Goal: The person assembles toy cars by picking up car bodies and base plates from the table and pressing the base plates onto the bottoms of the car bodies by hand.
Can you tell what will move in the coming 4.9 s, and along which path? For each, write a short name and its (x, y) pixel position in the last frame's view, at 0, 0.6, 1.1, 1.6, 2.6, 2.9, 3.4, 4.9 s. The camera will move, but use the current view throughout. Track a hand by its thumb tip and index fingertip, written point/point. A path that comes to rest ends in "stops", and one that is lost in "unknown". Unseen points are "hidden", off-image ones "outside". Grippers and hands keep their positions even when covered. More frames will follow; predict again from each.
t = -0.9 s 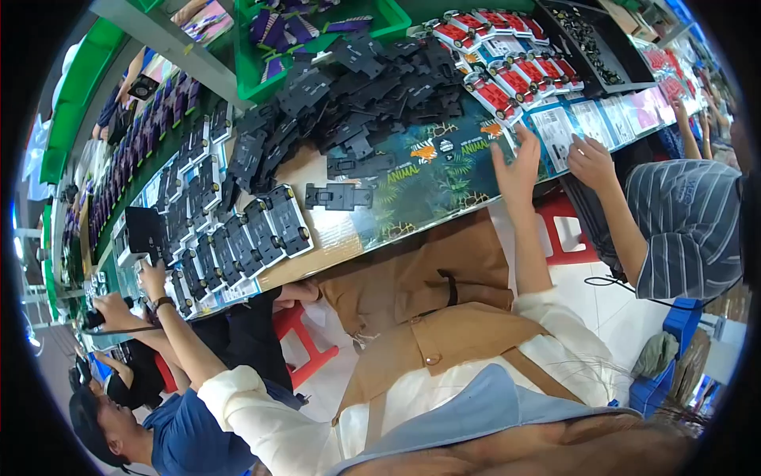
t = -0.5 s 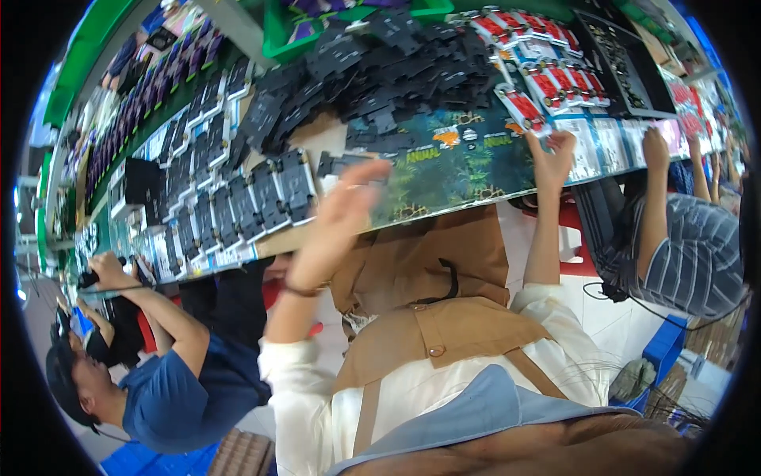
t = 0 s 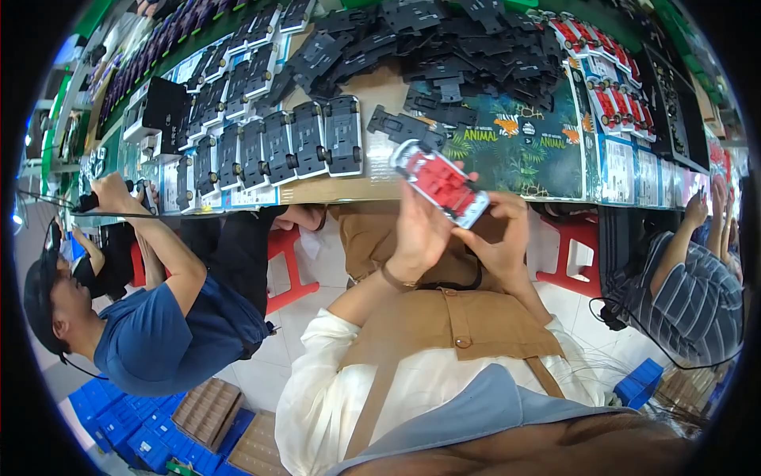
white toy car body with red interior: (439, 183) (359, 210) (405, 203) (426, 189) (431, 191) (429, 191) (430, 187) (387, 197)
black base plate: (404, 127) (447, 126) (512, 155) (505, 177) (435, 200) (433, 197) (432, 188) (389, 199)
left hand: (398, 178)/(441, 157) (324, 209)/(356, 184) (372, 193)/(414, 180) (395, 178)/(430, 165) (404, 183)/(442, 173) (402, 183)/(440, 171) (404, 183)/(439, 170) (386, 174)/(392, 168)
right hand: (461, 228)/(495, 209) (493, 142)/(489, 135) (508, 149)/(521, 138) (500, 185)/(511, 157) (437, 226)/(447, 190) (439, 227)/(447, 193) (434, 216)/(445, 178) (418, 207)/(414, 182)

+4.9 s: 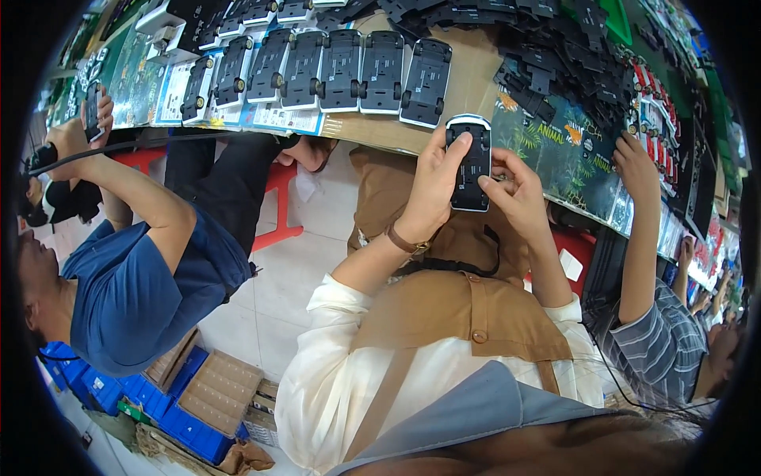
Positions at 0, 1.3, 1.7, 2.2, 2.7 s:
white toy car body with red interior: (468, 163) (427, 94) (417, 82) stops
black base plate: (468, 165) (427, 93) (417, 80) stops
white toy car with black base: (426, 81) (385, 80) (375, 74) stops
white toy car with black base: (383, 73) (342, 73) stops
white toy car with black base: (342, 70) (302, 72) stops
white toy car with black base: (304, 69) (271, 73) (266, 69) (274, 67) (274, 67)
white toy car with black base: (269, 67) (234, 75) (231, 72) (245, 68) (245, 68)
left hand: (468, 138)/(472, 133) (218, 100)/(207, 110) (225, 109)/(209, 112) (351, 153)/(337, 115) (518, 174)/(526, 174)
right hand: (481, 181)/(481, 155) (449, 87)/(450, 98) (425, 81)/(427, 85) (466, 104)/(478, 81) (614, 165)/(636, 172)

